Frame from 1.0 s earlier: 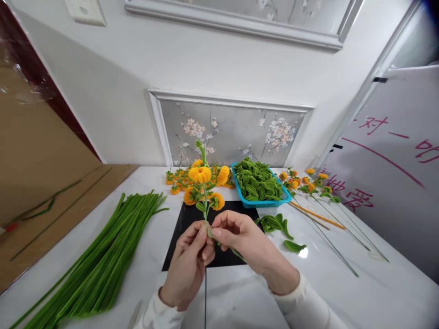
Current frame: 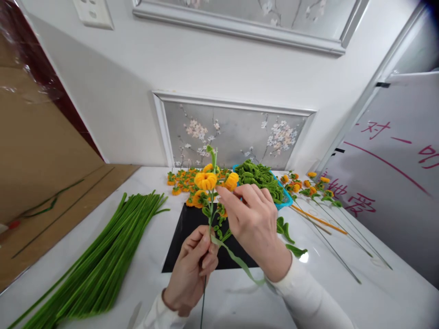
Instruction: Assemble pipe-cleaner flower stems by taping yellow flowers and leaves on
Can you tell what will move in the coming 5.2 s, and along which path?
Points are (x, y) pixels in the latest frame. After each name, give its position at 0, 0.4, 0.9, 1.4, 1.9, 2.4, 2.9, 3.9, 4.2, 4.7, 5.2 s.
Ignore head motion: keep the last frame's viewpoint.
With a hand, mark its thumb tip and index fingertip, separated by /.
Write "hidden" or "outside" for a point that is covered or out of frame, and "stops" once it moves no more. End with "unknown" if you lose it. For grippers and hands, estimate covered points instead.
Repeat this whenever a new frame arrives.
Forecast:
wire stem with yellow flowers and leaves: (211, 216) (210, 217) (211, 217) (215, 220) (212, 222) (212, 216) (211, 216) (212, 215) (202, 212) (198, 204) (194, 201)
roll of green floral tape: (283, 274) (283, 274) (283, 274) (283, 274) (283, 274) hidden hidden hidden hidden (293, 264) (300, 248)
left hand: (212, 233)/(213, 241) (212, 233)/(213, 243) (212, 234)/(213, 245) (219, 238)/(217, 250) (215, 237)/(213, 250) (214, 235)/(215, 243) (212, 235)/(215, 243) (214, 231)/(214, 243) (204, 222)/(203, 230) (201, 216)/(199, 224) (200, 214)/(197, 214)
right hand: (228, 199)/(217, 190) (226, 197)/(221, 197) (221, 203)/(219, 192) (222, 200)/(213, 201) (225, 198)/(213, 203) (223, 199)/(222, 196) (222, 202)/(219, 200) (222, 241)/(219, 247) (252, 255)/(245, 241) (306, 258)/(290, 249) (314, 254)/(300, 245)

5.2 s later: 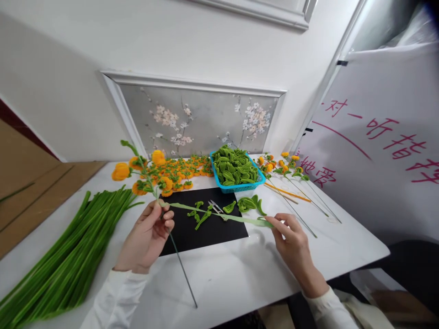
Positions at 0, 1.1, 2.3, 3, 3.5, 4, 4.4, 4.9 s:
wire stem with yellow flowers and leaves: (155, 193) (178, 210) (173, 214) (169, 216) (174, 216) (151, 221) (146, 224) (155, 226)
roll of green floral tape: (265, 221) (264, 242) stops
left hand: (164, 205)/(160, 205) (179, 222)/(180, 234) (177, 223)/(180, 236) (175, 224)/(176, 237) (178, 228)/(182, 230) (158, 232)/(163, 233) (155, 235)/(161, 232) (161, 238)/(169, 232)
right hand: (275, 225)/(264, 219) (178, 227)/(188, 229) (177, 231)/(185, 233) (175, 234)/(187, 237) (183, 232)/(192, 235) (195, 182)/(192, 183) (187, 184)/(186, 188) (200, 194)/(201, 195)

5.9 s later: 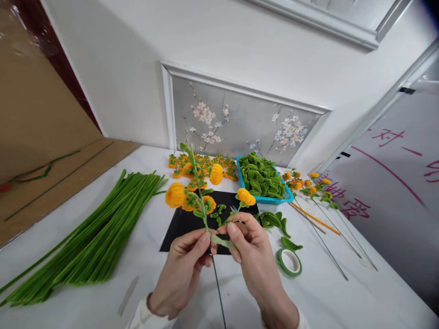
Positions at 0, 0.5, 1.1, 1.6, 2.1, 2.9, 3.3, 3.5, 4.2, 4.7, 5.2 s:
wire stem with yellow flowers and leaves: (205, 220) (208, 221) (217, 223) (219, 227) (216, 226) (218, 223) (219, 221) (222, 220) (223, 212) (220, 213) (217, 214)
yellow pipe-cleaner flower: (245, 198) (231, 204) (233, 209) (236, 210) (231, 207) (233, 200) (237, 203) (242, 203) (240, 201) (237, 206) (228, 201)
left hand: (212, 236)/(216, 233) (216, 236)/(220, 231) (220, 242)/(227, 243) (223, 243)/(230, 246) (219, 240)/(221, 253) (221, 237)/(223, 253) (217, 237)/(217, 263) (214, 233)/(219, 262) (219, 231)/(221, 246) (217, 232)/(223, 245) (215, 230)/(215, 248)
right hand: (230, 223)/(230, 224) (218, 237)/(220, 236) (218, 233)/(224, 239) (220, 232)/(225, 237) (223, 232)/(224, 230) (224, 236)/(228, 247) (214, 242)/(219, 253) (215, 236)/(217, 244) (218, 221)/(224, 237) (218, 220)/(222, 242) (215, 229)/(216, 242)

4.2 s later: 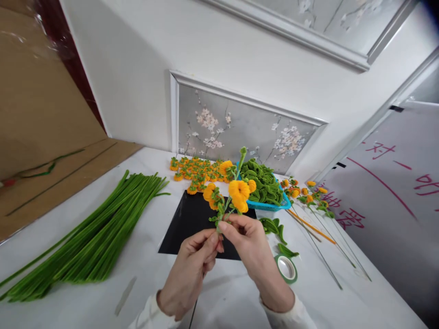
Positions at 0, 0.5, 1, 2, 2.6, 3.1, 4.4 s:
yellow pipe-cleaner flower: (240, 205) (238, 210) (229, 204) (238, 210) (245, 212) (249, 207) (254, 209)
left hand: (219, 233)/(221, 248) (218, 234)/(223, 248) (216, 232)/(215, 250) (219, 233)/(218, 256) (220, 235)/(223, 248) (221, 241)/(225, 252) (226, 237)/(227, 241)
right hand: (219, 224)/(224, 239) (220, 222)/(222, 243) (216, 230)/(217, 243) (216, 230)/(218, 251) (217, 225)/(223, 243) (221, 224)/(228, 235) (225, 227)/(229, 240)

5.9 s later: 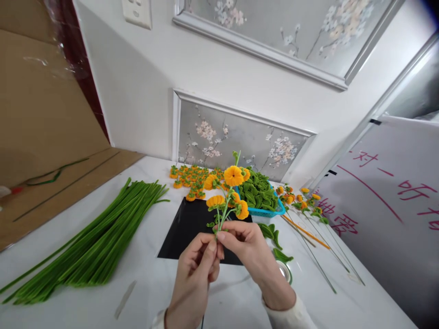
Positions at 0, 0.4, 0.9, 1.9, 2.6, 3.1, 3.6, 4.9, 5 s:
wire stem with yellow flowers and leaves: (222, 220) (224, 221) (226, 218) (222, 219) (220, 205) (223, 207) (222, 208) (218, 207) (214, 208)
yellow pipe-cleaner flower: (241, 210) (247, 211) (249, 212) (222, 196) hidden hidden hidden hidden hidden
left hand: (218, 239)/(221, 253) (220, 238)/(219, 249) (222, 242)/(223, 245) (223, 241)/(226, 263) (227, 213)/(224, 221) (223, 207)/(230, 213) (224, 216)/(224, 224) (224, 216)/(224, 220) (223, 215)/(220, 222)
right hand: (217, 233)/(217, 247) (219, 235)/(214, 240) (221, 228)/(225, 244) (219, 237)/(221, 242) (220, 224)/(223, 230) (222, 221)/(223, 225) (220, 225)/(221, 231) (220, 222)/(222, 230) (219, 223)/(217, 228)

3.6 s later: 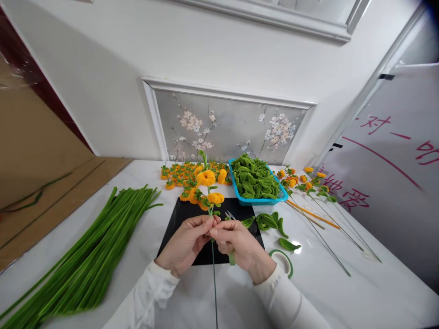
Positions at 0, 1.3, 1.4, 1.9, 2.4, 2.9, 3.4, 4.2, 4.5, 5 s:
wire stem with yellow flowers and leaves: (211, 210) (206, 210) (202, 211) (202, 211) (207, 212) (202, 210) (198, 210) (212, 219) (211, 224) (207, 219)
left hand: (214, 220)/(214, 228) (214, 219)/(215, 224) (213, 218)/(210, 226) (212, 217)/(215, 227) (216, 219)/(211, 233) (210, 215)/(209, 229) (208, 219)/(207, 224) (222, 235)/(214, 247) (220, 233)/(211, 246) (217, 230)/(212, 245)
right hand: (210, 231)/(213, 236) (211, 227)/(214, 235) (210, 228)/(209, 233) (211, 233)/(213, 239) (212, 234)/(213, 247) (208, 236)/(212, 251) (222, 230)/(225, 247) (215, 201)/(202, 194) (218, 206)/(202, 211) (226, 217)/(203, 213)

